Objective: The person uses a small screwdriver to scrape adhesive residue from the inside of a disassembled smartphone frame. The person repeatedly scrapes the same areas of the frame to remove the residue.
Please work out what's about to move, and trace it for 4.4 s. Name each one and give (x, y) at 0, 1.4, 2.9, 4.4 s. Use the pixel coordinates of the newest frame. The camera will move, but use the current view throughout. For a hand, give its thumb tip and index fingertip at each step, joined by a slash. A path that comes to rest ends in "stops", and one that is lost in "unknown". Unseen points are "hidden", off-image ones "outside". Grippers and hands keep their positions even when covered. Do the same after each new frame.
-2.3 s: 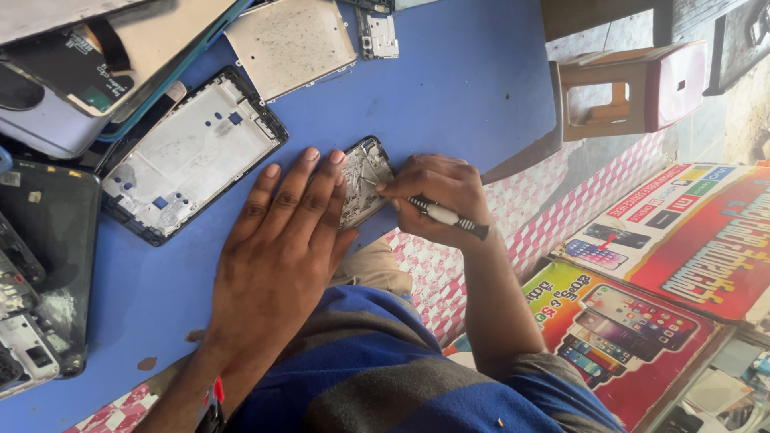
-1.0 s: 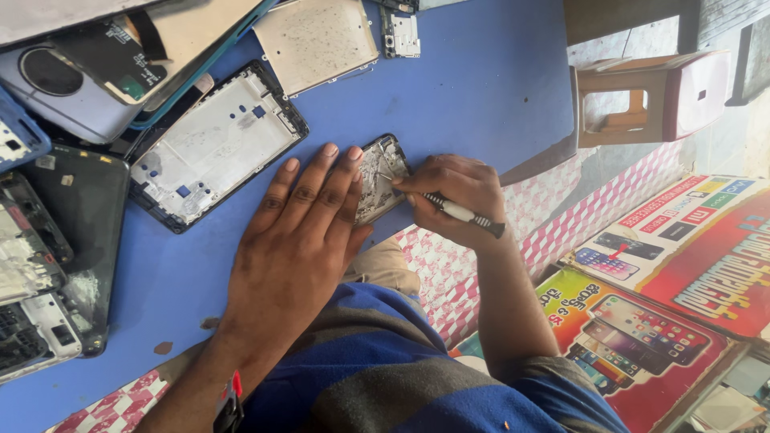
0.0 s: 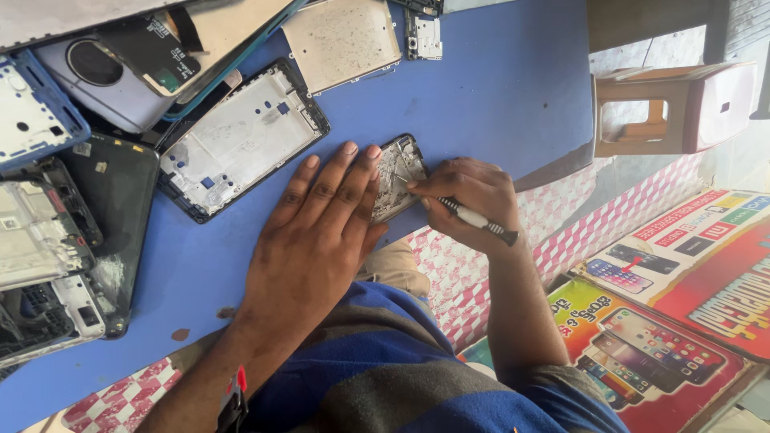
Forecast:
small black and white screwdriver: (470, 216) (485, 149) (485, 175) (474, 175)
left hand: (386, 231)/(374, 167) (387, 237)/(374, 180) (387, 231)/(318, 135) (380, 235)/(362, 169)
right hand: (423, 196)/(421, 188) (445, 145)/(532, 121) (454, 161)/(519, 155) (424, 157)/(458, 147)

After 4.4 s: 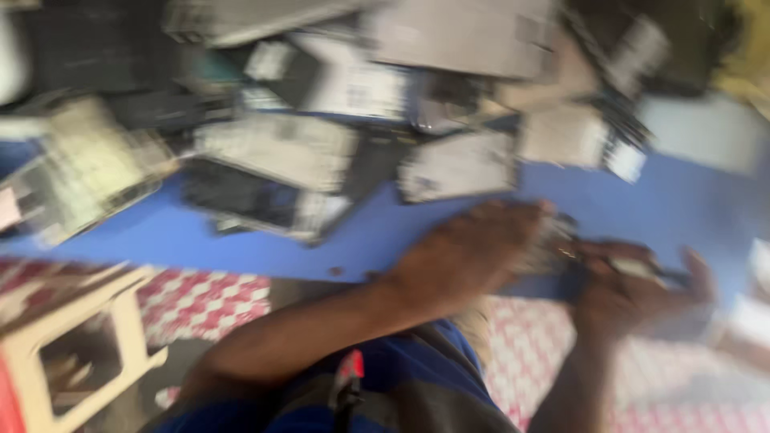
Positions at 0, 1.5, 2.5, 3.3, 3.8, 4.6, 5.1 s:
small black and white screwdriver: (629, 267) (609, 226) (660, 266) (661, 262) (654, 257) (661, 250) (648, 255)
left hand: (511, 272)/(538, 212) (480, 277)/(495, 200) (525, 276)/(553, 213) (525, 268)/(551, 207) (522, 270)/(548, 204) (523, 261)/(546, 201) (522, 263)/(545, 200)
right hand: (583, 229)/(631, 236) (580, 226)/(675, 207) (626, 248)/(711, 253) (621, 250)/(702, 255) (624, 245)/(703, 247) (625, 243)/(703, 238) (614, 246)/(651, 236)

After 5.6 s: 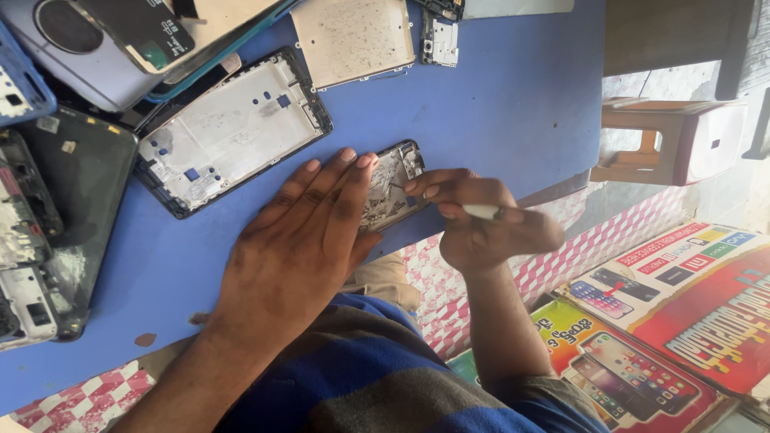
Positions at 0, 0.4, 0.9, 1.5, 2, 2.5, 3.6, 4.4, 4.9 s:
small black and white screwdriver: (478, 209) (483, 189) (486, 188) (484, 178) (475, 184) (484, 184) (483, 180) (493, 169) (477, 185)
right hand: (445, 197)/(458, 190) (456, 182)/(513, 178) (458, 180)/(516, 173) (458, 171)/(519, 146) (451, 184)/(509, 156) (453, 184)/(516, 164) (454, 179)/(511, 168) (461, 163)/(520, 146) (455, 178)/(513, 154)

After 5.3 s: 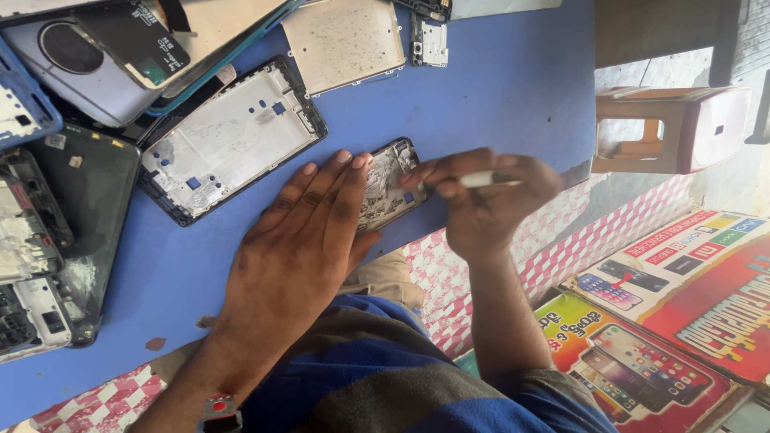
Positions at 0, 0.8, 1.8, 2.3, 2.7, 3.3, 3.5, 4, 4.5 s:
small black and white screwdriver: (474, 179) (475, 216) (501, 270) (556, 216) (555, 219) (451, 204) (431, 241) (414, 237) (441, 217)
left hand: (380, 234)/(359, 162) (375, 241)/(354, 167) (336, 298)/(339, 287) (139, 378)/(128, 377) (152, 313)/(141, 311) (151, 319)/(147, 314) (152, 340)/(157, 339) (196, 415)/(197, 369) (338, 265)/(308, 206)
right hand: (451, 175)/(506, 153) (446, 198)/(470, 197) (485, 270)/(554, 245) (545, 206)/(615, 198) (538, 208)/(612, 196) (409, 204)/(495, 189) (392, 217)/(456, 229) (377, 209)/(396, 201) (410, 198)/(474, 208)

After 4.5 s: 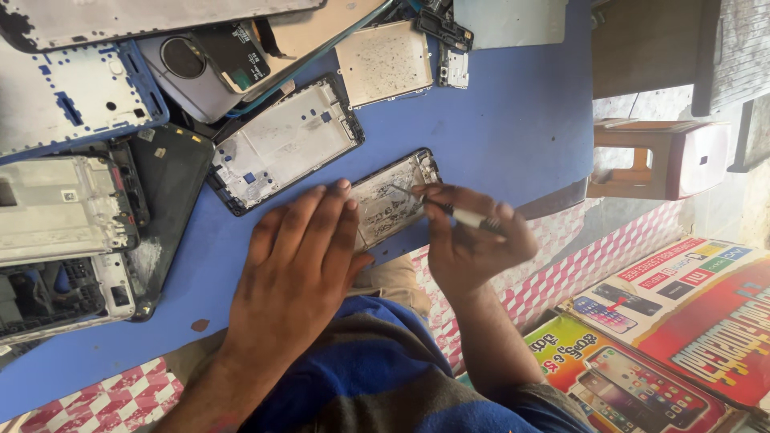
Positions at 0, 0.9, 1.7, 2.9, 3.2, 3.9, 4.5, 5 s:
small black and white screwdriver: (466, 216) (462, 206) (476, 197) (471, 203) (471, 202) (479, 200) (474, 204) (470, 208)
left hand: (371, 256)/(350, 201) (369, 256)/(355, 210) (373, 252)/(354, 213) (376, 252)/(358, 213) stops
right hand: (436, 200)/(497, 207) (435, 199)/(497, 187) (444, 190)/(500, 187) (445, 191)/(497, 196) (443, 191)/(497, 189) (445, 191)/(498, 194) (443, 191)/(478, 194) (441, 194)/(490, 201)

